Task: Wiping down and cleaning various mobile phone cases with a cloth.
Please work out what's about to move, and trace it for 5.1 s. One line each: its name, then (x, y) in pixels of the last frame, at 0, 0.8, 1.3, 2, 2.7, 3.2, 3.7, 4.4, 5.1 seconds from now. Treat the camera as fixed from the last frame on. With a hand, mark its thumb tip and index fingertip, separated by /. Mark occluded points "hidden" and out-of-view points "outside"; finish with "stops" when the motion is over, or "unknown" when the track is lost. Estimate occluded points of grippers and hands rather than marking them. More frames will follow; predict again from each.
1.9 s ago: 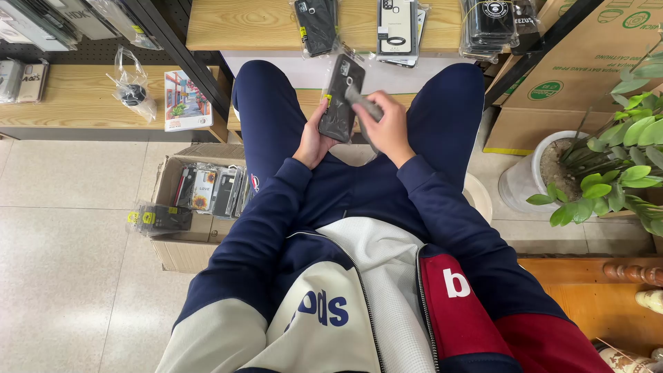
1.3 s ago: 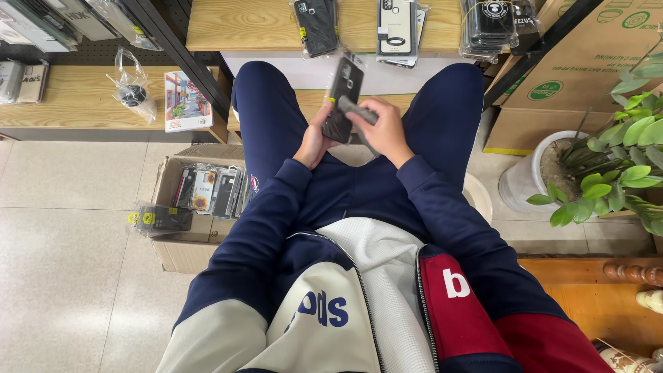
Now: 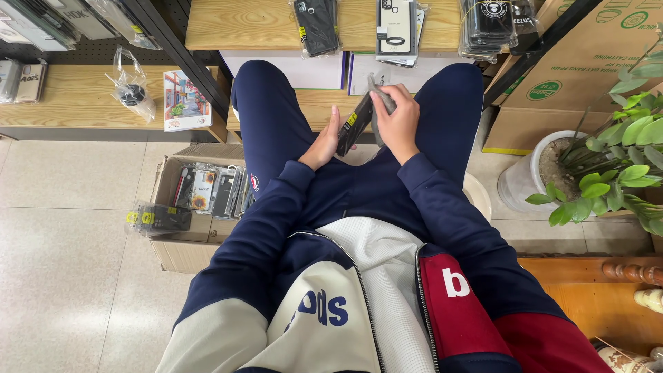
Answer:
black phone case in clear plastic sleeve with yellow sticker: (356, 120) (350, 107) (353, 109) (336, 96) (325, 90) (335, 95) (342, 97) (341, 99) (352, 107)
gray cleaning cloth: (382, 98) (362, 112) (364, 102) (362, 105) (348, 119) (343, 122) (342, 123) (367, 100) (385, 91)
left hand: (351, 104)/(355, 107) (323, 93)/(350, 108) (350, 115)/(355, 115) (332, 119)/(336, 107) (321, 113)/(320, 103) (315, 88)/(326, 94) (320, 103)/(339, 108) (322, 100)/(341, 103) (334, 104)/(357, 118)
right hand: (373, 91)/(376, 92) (349, 107)/(353, 108) (353, 101)/(357, 89) (357, 101)/(359, 97) (342, 121)/(344, 115) (337, 124)/(338, 121) (335, 126)/(335, 122) (363, 96)/(363, 95) (380, 87)/(382, 86)

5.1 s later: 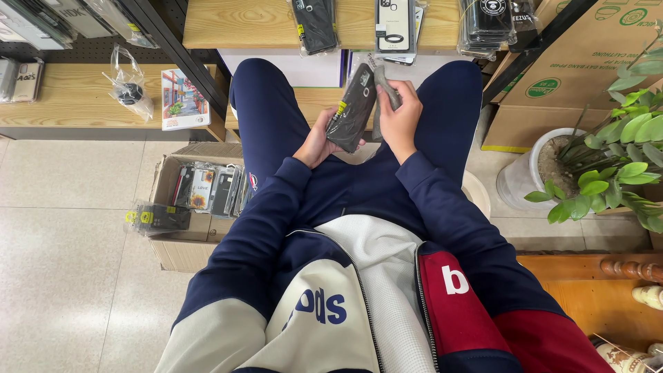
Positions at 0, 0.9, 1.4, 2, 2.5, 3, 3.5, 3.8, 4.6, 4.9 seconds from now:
black phone case in clear plastic sleeve with yellow sticker: (352, 107) (346, 114) (346, 116) (347, 103) (341, 99) (356, 115) (337, 98) stops
gray cleaning cloth: (385, 90) (357, 108) (350, 114) (342, 123) (348, 117) (367, 102) (357, 107) (368, 102) (368, 99) (364, 104)
left hand: (334, 103)/(357, 118) (329, 100)/(344, 109) (336, 94)/(346, 103) (309, 99)/(336, 114) (325, 93)/(338, 104) (350, 130)/(353, 117) (335, 109)/(336, 100) (335, 110)/(337, 105) (335, 110)/(341, 109) (330, 110)/(336, 110)
right hand: (380, 86)/(383, 85) (349, 107)/(351, 104) (342, 117)/(345, 111) (334, 128)/(336, 124) (341, 120)/(342, 116) (356, 100)/(360, 98) (349, 106)/(352, 106) (360, 99)/(364, 98) (363, 97)/(368, 96) (357, 102)/(360, 100)

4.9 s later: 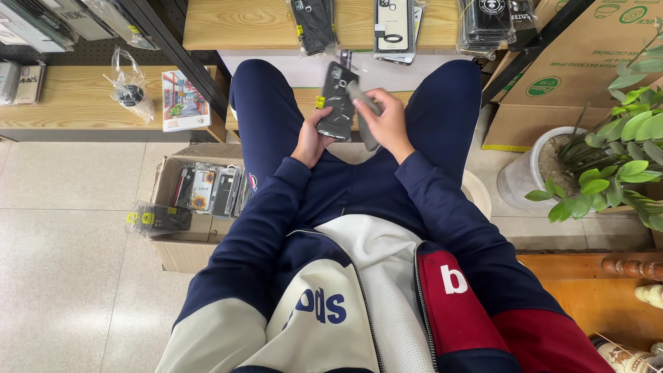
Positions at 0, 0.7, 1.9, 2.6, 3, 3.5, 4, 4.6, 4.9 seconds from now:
black phone case in clear plastic sleeve with yellow sticker: (338, 100) (353, 110) (345, 101) (331, 96) (332, 97) (353, 111) (354, 115) (354, 118) (351, 113)
gray cleaning cloth: (364, 104) (376, 94) (357, 108) (358, 104) (359, 105) (384, 93) (368, 98) stops
left hand: (330, 109)/(335, 109) (350, 122)/(346, 110) (342, 117)/(338, 103) (323, 107)/(327, 106) (324, 108)/(328, 107) (342, 121)/(346, 120) (352, 133)/(345, 111) (354, 138)/(353, 117) (349, 109)/(345, 116)
right hand: (357, 102)/(360, 99) (370, 92)/(373, 90) (349, 110)/(353, 104) (350, 105)/(354, 102) (351, 106)/(355, 103) (379, 89)/(382, 88) (358, 98)/(362, 95) stops

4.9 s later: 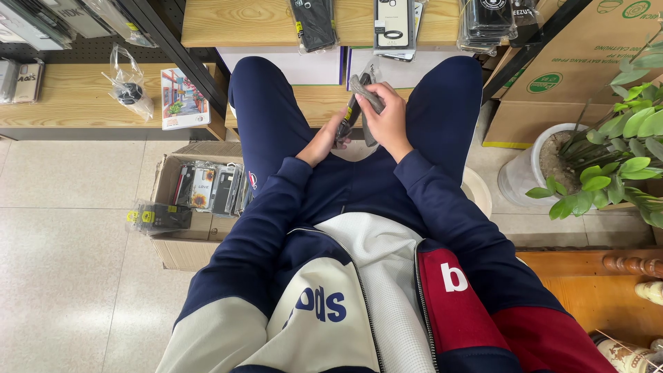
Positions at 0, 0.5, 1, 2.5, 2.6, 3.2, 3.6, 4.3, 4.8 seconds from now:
black phone case in clear plastic sleeve with yellow sticker: (351, 112) (337, 98) (327, 92) (354, 112) (355, 114) (349, 115) (350, 116) (346, 106) (353, 118)
gray cleaning cloth: (367, 97) (373, 96) (351, 112) (382, 91) (381, 90) (356, 105) (363, 102) (349, 115) (373, 97)
left hand: (349, 108)/(345, 115) (348, 111)/(327, 102) (328, 102)/(322, 93) (347, 100)/(360, 115) (348, 101)/(362, 120) (325, 95)/(353, 112) (321, 94)/(356, 113) (315, 96)/(347, 110) (321, 95)/(352, 109)
right hand: (357, 96)/(361, 93) (368, 90)/(369, 90) (346, 117)/(345, 111) (377, 89)/(379, 89) (374, 87)/(376, 87) (350, 106)/(352, 102) (355, 102)/(357, 97) (343, 116)/(343, 111) (366, 94)/(368, 91)

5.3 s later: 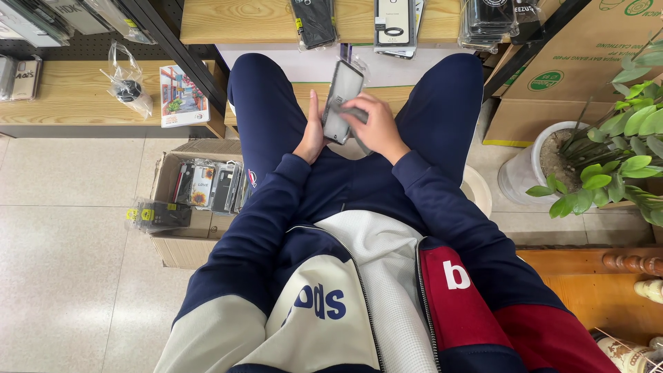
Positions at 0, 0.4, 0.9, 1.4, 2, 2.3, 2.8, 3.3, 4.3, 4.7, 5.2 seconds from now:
black phone case in clear plastic sleeve with yellow sticker: (342, 100) (339, 99) (344, 100) (344, 99) (349, 110) (348, 110) (355, 115) (357, 116) (349, 104) stops
gray cleaning cloth: (351, 112) (352, 111) (363, 100) (370, 97) (358, 102) (360, 102) (377, 89) (381, 89) (375, 92) (370, 98) (375, 93)
left hand: (313, 88)/(344, 102) (313, 88)/(336, 97) (329, 86)/(341, 93) (327, 88)/(342, 95) (333, 97)/(349, 102) (331, 96)/(348, 101) (339, 98)/(357, 105) (361, 137)/(365, 109) (339, 123)/(340, 100) (335, 119)/(335, 98) (337, 117)/(334, 96)
right hand: (342, 114)/(341, 110) (346, 114)/(343, 110) (355, 102)/(358, 98) (362, 96)/(363, 93) (350, 103)/(352, 99) (352, 102)/(354, 98) (369, 86)/(371, 84) (373, 85)/(375, 83) (368, 89)/(371, 87) (362, 95)/(367, 92) (369, 89)/(371, 88)

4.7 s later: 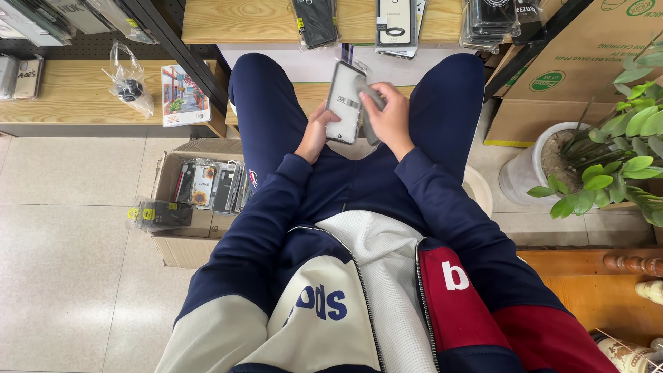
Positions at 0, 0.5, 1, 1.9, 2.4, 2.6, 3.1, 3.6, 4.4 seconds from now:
black phone case in clear plastic sleeve with yellow sticker: (345, 102) (345, 101) (346, 100) (342, 101) (333, 95) (339, 95) (343, 101) (340, 100) (348, 108)
left hand: (335, 119)/(335, 98) (337, 117)/(334, 95) (338, 115)/(337, 94) (334, 115)/(332, 98) (326, 101)/(325, 90) (316, 86)/(335, 89) (347, 105)/(325, 92) (345, 107)/(342, 103) (348, 116)/(348, 103)

